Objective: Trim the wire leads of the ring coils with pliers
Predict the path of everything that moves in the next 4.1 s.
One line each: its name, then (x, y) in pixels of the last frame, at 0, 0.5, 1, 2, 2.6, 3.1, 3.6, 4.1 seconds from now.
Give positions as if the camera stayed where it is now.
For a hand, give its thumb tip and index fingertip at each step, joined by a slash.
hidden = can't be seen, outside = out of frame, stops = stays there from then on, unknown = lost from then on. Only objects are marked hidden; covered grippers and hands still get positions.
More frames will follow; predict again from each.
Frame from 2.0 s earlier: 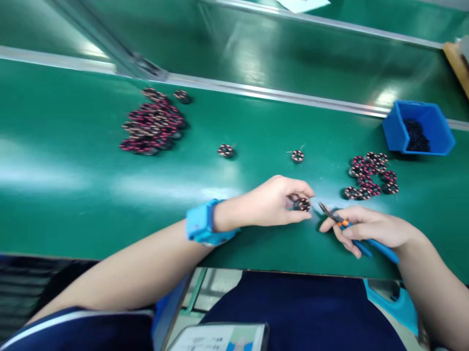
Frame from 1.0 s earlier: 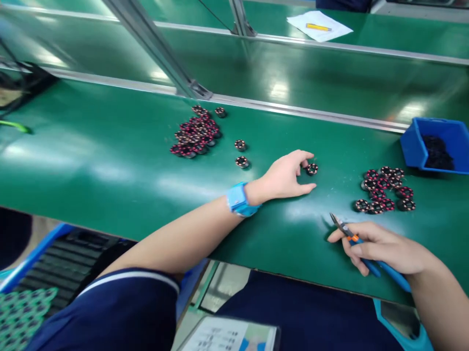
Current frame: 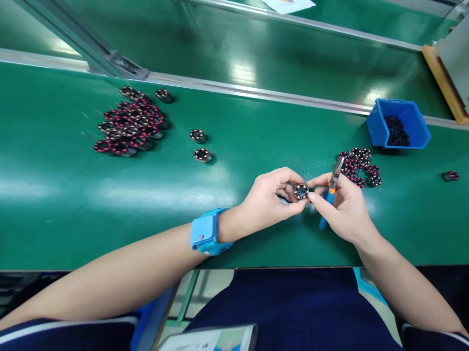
blue-handled pliers: (331, 191) (329, 185) (326, 189) (365, 180) (341, 216) (340, 204) (330, 190) (321, 179)
copper-wound ring coil: (301, 192) (302, 198) (293, 187) (286, 182) (214, 141) stops
red-wound ring coil: hidden hidden hidden hidden (341, 157) (320, 165) (287, 177) (291, 186)
left hand: (308, 202)/(303, 190) (310, 209)/(298, 199) (302, 194)/(286, 190) (290, 188)/(275, 183) (326, 166)/(335, 146) (325, 175)/(325, 159) (303, 188)/(295, 172) (301, 198)/(290, 188)
right hand: (309, 195)/(312, 187) (310, 186)/(317, 181) (305, 192)/(315, 188) (344, 175)/(357, 174) (321, 212)/(320, 205) (320, 208)/(319, 198) (310, 191)/(309, 187) (298, 178)/(310, 178)

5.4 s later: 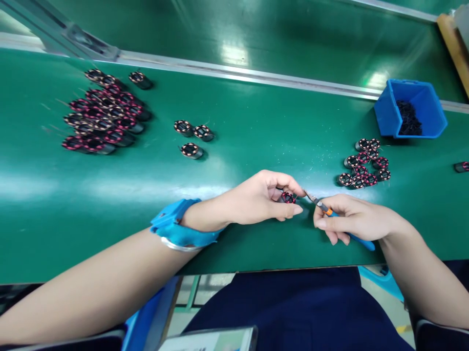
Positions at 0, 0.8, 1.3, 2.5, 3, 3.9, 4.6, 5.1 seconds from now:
red-wound ring coil: (287, 198) (287, 201) (287, 202) (286, 210) (286, 210) (287, 213) (285, 216) (284, 216)
left hand: (301, 215)/(304, 199) (304, 217)/(305, 202) (305, 220)/(306, 203) (304, 228)/(307, 215) (304, 228)/(306, 218) (302, 231)/(305, 213) (301, 233)/(304, 219) (301, 233)/(304, 221)
right hand: (313, 225)/(323, 231) (315, 229)/(323, 233) (316, 228)/(327, 234) (317, 233)/(328, 238) (318, 233)/(329, 239) (321, 231)/(329, 237) (326, 237)/(331, 242) (328, 238)/(330, 241)

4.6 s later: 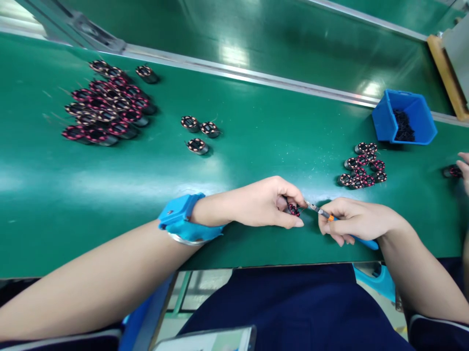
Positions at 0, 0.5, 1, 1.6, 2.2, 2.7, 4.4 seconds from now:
blue-handled pliers: (333, 218) (332, 219) (335, 214) (365, 213) (409, 178) (342, 194) (334, 179)
red-wound ring coil: (292, 210) (292, 209) (292, 210) (233, 142) stops
copper-wound ring coil: (344, 180) (344, 180) (344, 180) (344, 180) (346, 177) (304, 171) (313, 180)
left hand: (304, 228)/(306, 217) (304, 228)/(306, 218) (304, 227)/(306, 215) (251, 165)/(244, 135) (347, 185)/(342, 175) (313, 182)/(307, 168) (290, 163)/(276, 157)
right hand: (327, 234)/(331, 239) (329, 234)/(330, 238) (323, 227)/(332, 235) (352, 225)/(338, 225) (401, 177)/(380, 171) (328, 192)/(319, 195) (316, 184)/(318, 176)

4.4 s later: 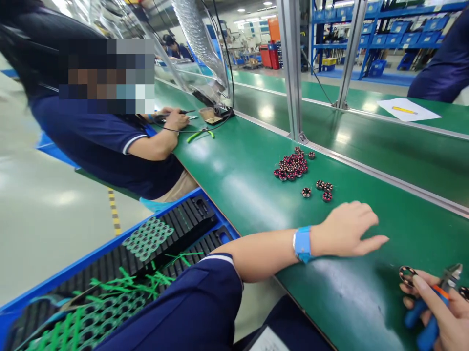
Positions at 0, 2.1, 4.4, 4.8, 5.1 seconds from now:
copper-wound ring coil: (407, 276) hidden (403, 284) (417, 269) (429, 273)
left hand: (389, 243)/(373, 230) (281, 141)/(277, 140) (284, 145)/(280, 140) (406, 312)/(385, 261) (410, 274)/(387, 271)

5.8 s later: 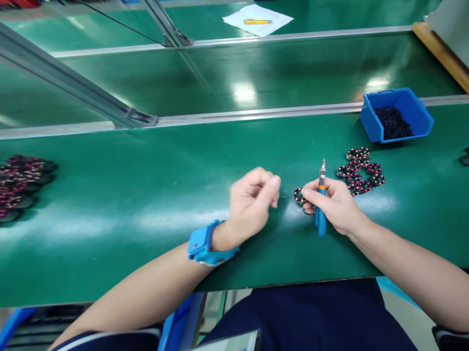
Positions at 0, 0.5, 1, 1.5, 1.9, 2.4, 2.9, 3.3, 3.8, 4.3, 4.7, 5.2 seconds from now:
blue-handled pliers: (322, 191) (318, 194) (319, 199) (331, 209) (329, 224) (329, 226) (330, 227) (328, 227) (328, 227) (329, 228) (329, 232) (328, 232)
copper-wound ring coil: (300, 196) (296, 190) (290, 210) (285, 217) (282, 218) (280, 219) (280, 220) (281, 221) (281, 222) (281, 229) stops
left hand: (278, 182)/(271, 198) (307, 200)/(301, 185) (294, 226)/(294, 209) (291, 231)/(297, 213) (289, 231)/(298, 215) (289, 232)/(298, 217) (290, 233)/(300, 217) (291, 236)/(300, 220) (291, 236)/(300, 221) (289, 242)/(302, 228) (290, 245)/(303, 232) (289, 247)/(303, 232)
right hand: (297, 190)/(305, 192) (298, 189)/(301, 193) (294, 206)/(300, 199) (311, 220)/(316, 216) (315, 246)/(319, 245) (314, 246)/(319, 247) (315, 245)/(320, 248) (314, 247)/(318, 248) (316, 247)/(320, 250) (316, 249)/(320, 250) (316, 253)/(322, 255) (316, 253)/(322, 255)

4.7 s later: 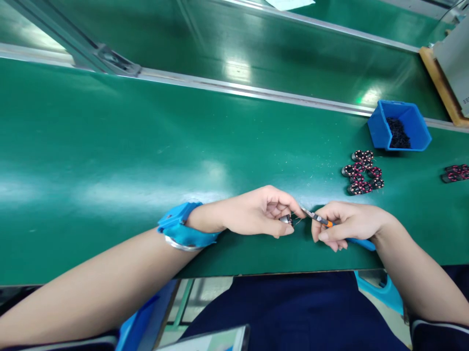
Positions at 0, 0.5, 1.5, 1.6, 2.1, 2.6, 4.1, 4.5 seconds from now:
blue-handled pliers: (331, 225) (330, 226) (337, 213) (338, 224) (389, 214) (392, 187) (338, 174) (340, 173)
copper-wound ring coil: (286, 219) (286, 219) (206, 123) stops
copper-wound ring coil: hidden hidden (350, 174) (350, 174) (352, 174) (342, 169) (302, 180) (305, 178)
left hand: (295, 234)/(306, 223) (295, 236)/(306, 223) (274, 167)/(268, 141) (306, 189)/(304, 161) (348, 191)/(346, 173) (339, 180)/(332, 168) (311, 192)/(289, 182) (312, 192)/(289, 181)
right hand: (318, 245)/(321, 247) (318, 244)/(321, 247) (321, 212)/(317, 206) (321, 220)/(316, 212) (365, 206)/(370, 200) (374, 180)/(371, 174) (312, 168)/(315, 178) (317, 167)/(319, 175)

